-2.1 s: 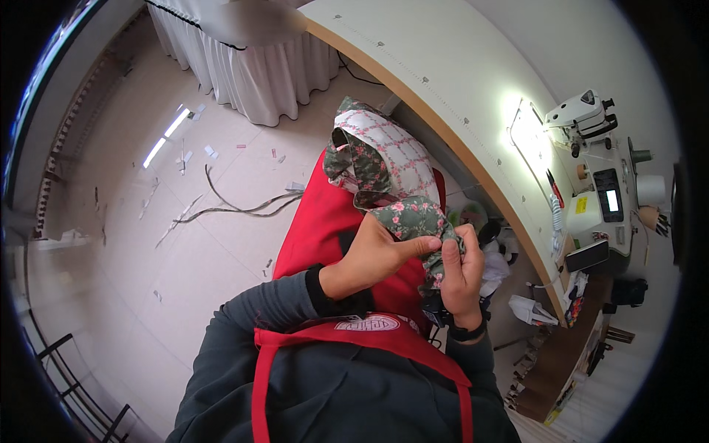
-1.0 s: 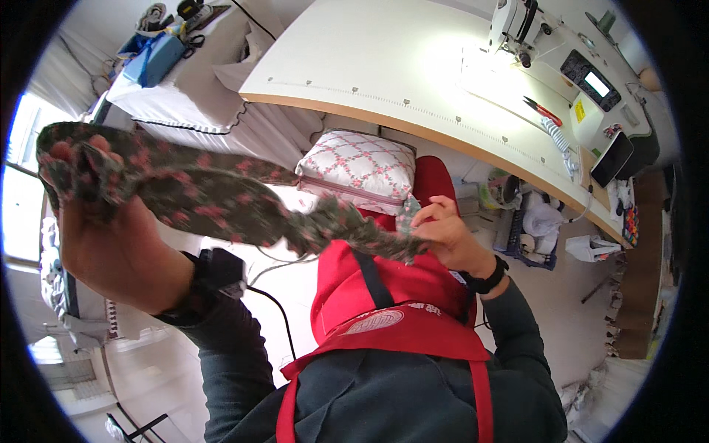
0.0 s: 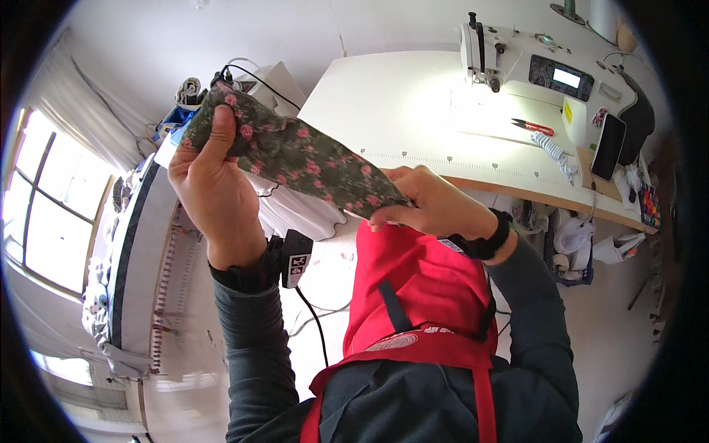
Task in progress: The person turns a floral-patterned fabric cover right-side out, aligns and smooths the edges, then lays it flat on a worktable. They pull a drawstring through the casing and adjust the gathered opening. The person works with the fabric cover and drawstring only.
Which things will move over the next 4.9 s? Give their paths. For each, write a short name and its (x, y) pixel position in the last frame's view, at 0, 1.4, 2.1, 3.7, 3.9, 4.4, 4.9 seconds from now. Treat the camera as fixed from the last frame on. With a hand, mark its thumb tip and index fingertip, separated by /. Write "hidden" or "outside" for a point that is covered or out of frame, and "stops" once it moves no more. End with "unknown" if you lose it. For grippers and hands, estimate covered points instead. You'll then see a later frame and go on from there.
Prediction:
floral fabric cover with green strap: (301, 158) (321, 181) (394, 209) (341, 270) (331, 270) (304, 241) (265, 213)
left hand: (216, 115)/(220, 104) (121, 31)/(129, 20) (406, 183)/(410, 176) (395, 254)/(397, 245) (379, 246)/(378, 238) (341, 227)/(330, 212) (283, 236)/(287, 238)
right hand: (365, 223)/(372, 218) (411, 211)/(390, 198) (458, 230)/(451, 222) (426, 242)/(436, 242) (402, 233)/(415, 233) (340, 225)/(346, 222) (280, 219)/(289, 214)

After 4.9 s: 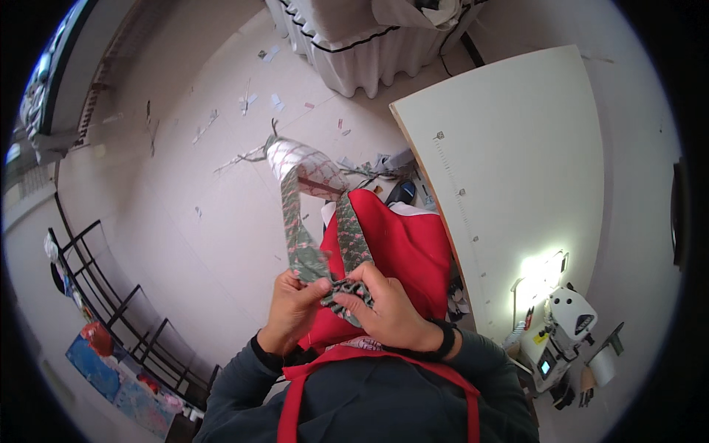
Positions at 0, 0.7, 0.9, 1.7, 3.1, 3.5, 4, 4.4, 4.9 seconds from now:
floral fabric cover with green strap: (310, 183) (255, 226) (225, 235) (155, 244) hidden hidden (35, 303) (39, 307) (104, 257)
left hand: (324, 279)/(323, 263) (296, 318)/(299, 289) (277, 315)/(280, 284) (185, 265)/(198, 259) unknown
right hand: (339, 297)/(350, 279) (289, 340)/(303, 317) (258, 323)/(274, 309) (184, 289)/(204, 284) (148, 384)/(144, 383) (125, 352)/(102, 323) (151, 332)/(143, 300) (68, 322)/(74, 268) (111, 297)/(124, 286)

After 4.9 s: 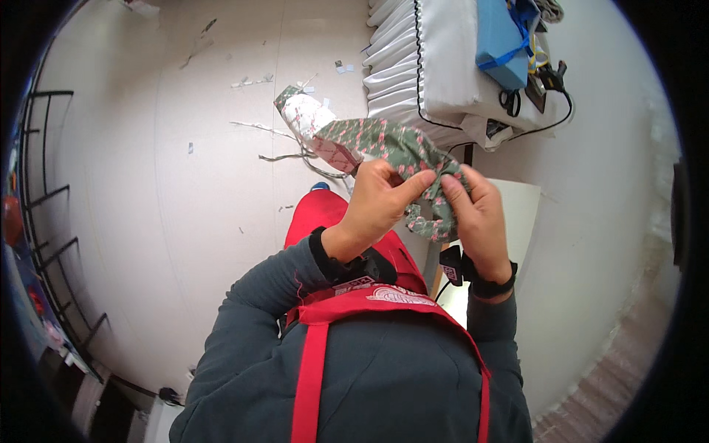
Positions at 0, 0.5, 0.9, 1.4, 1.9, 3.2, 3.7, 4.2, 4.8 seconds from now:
floral fabric cover with green strap: (354, 138) (340, 164) (335, 164) (331, 154) (343, 151) (390, 158) (357, 156) (365, 148) (365, 124)
left hand: (428, 174)/(430, 177) (392, 180)/(389, 157) (415, 199)/(409, 173) (395, 184)/(402, 180) (351, 129)/(352, 126) (434, 201)/(434, 182) (430, 202)/(433, 185) (330, 92)/(344, 105) (401, 130)/(421, 141)
right hand: (443, 181)/(435, 180) (418, 196)/(422, 202) (418, 187)/(417, 198) (406, 186)/(411, 191) (400, 209)/(405, 220) (446, 221)/(446, 232) (435, 195)/(437, 204) (409, 221)/(415, 228) (432, 189)/(419, 191)

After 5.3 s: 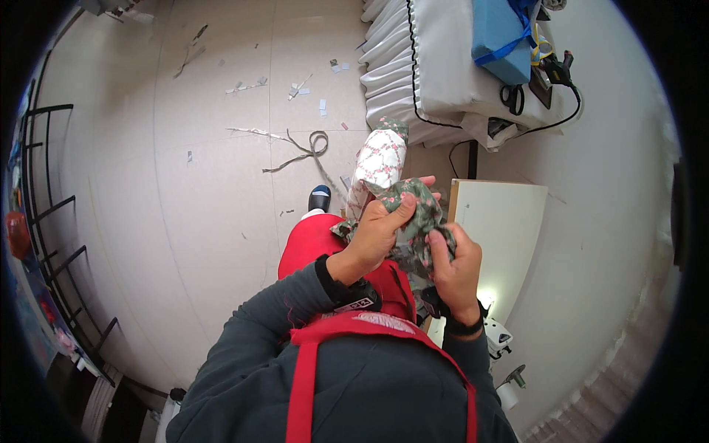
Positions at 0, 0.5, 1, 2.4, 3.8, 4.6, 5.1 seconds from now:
floral fabric cover with green strap: (384, 183) (377, 180) (376, 265) (363, 262) (371, 269) stops
left hand: (410, 191)/(431, 184) (442, 236)/(444, 197) (410, 338)/(426, 327) (367, 309)/(365, 307) (374, 314)/(375, 308) (367, 304)/(366, 300) (353, 305)/(357, 304)
right hand: (430, 236)/(431, 242) (453, 240)/(450, 242) (425, 334)/(431, 331) (385, 320)/(389, 321) (379, 313)/(383, 311) (375, 309)/(377, 310) (390, 312)/(396, 310)

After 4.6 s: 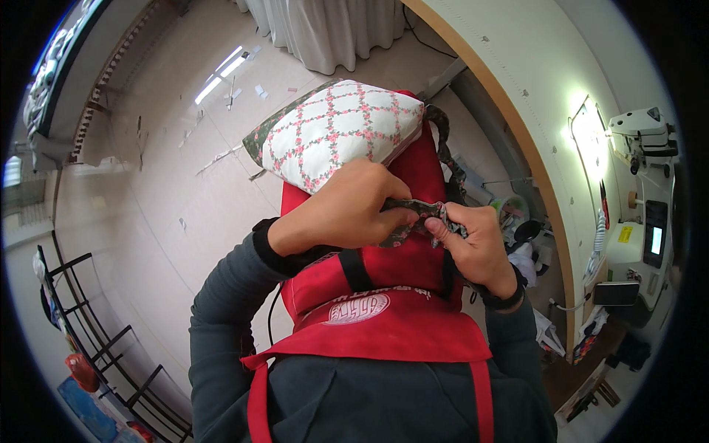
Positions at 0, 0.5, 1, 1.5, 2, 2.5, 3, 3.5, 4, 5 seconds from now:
floral fabric cover with green strap: (341, 138) (341, 141) (336, 140) (334, 137) (329, 140) (329, 149) (324, 152) (327, 149) (325, 148) (321, 149)
left hand: (402, 220)/(395, 216) (367, 238)/(372, 229) (376, 257)/(374, 252) (377, 248)/(388, 241) (374, 229)/(364, 208) (386, 224)/(389, 222) (376, 222)/(382, 211) (396, 231)/(398, 224) (386, 224)/(391, 222) (346, 207)/(347, 197)
right hand: (427, 223)/(438, 227) (468, 216)/(480, 210) (436, 259)/(442, 249) (437, 244)/(427, 240) (425, 207)/(429, 219) (405, 226)/(410, 234) (405, 229)/(412, 234) (389, 218)/(393, 209) (384, 209)/(389, 209) (381, 209)/(385, 206)

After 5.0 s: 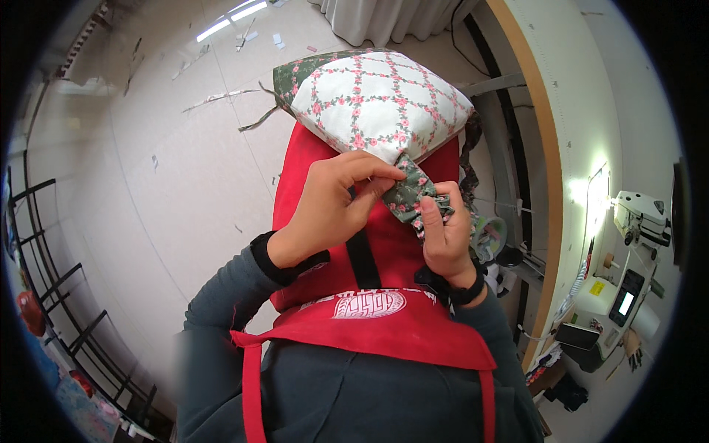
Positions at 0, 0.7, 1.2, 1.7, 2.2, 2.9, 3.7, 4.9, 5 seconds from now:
floral fabric cover with green strap: (377, 111) (377, 102) (392, 99) (393, 98) (399, 97) (401, 100) (407, 131) (393, 110) (392, 110)
thin white drawstring: hidden hidden hidden hidden hidden hidden (430, 223) (388, 210) (386, 208)
left hand: (387, 185)/(392, 174) (392, 192)/(394, 173) (371, 192)/(373, 187) (381, 194)/(382, 191) (364, 187)/(368, 183) (361, 181)/(368, 181) (409, 234)/(416, 212) (350, 208)/(372, 208) (347, 206)/(369, 208)
right hand: (421, 199)/(423, 195) (415, 185)/(415, 182) (421, 223)/(435, 215) (416, 216)/(428, 208) (424, 230)/(443, 225) (405, 233)/(409, 215) (475, 230)/(464, 221) (430, 237)/(442, 233) (437, 241)/(449, 237)

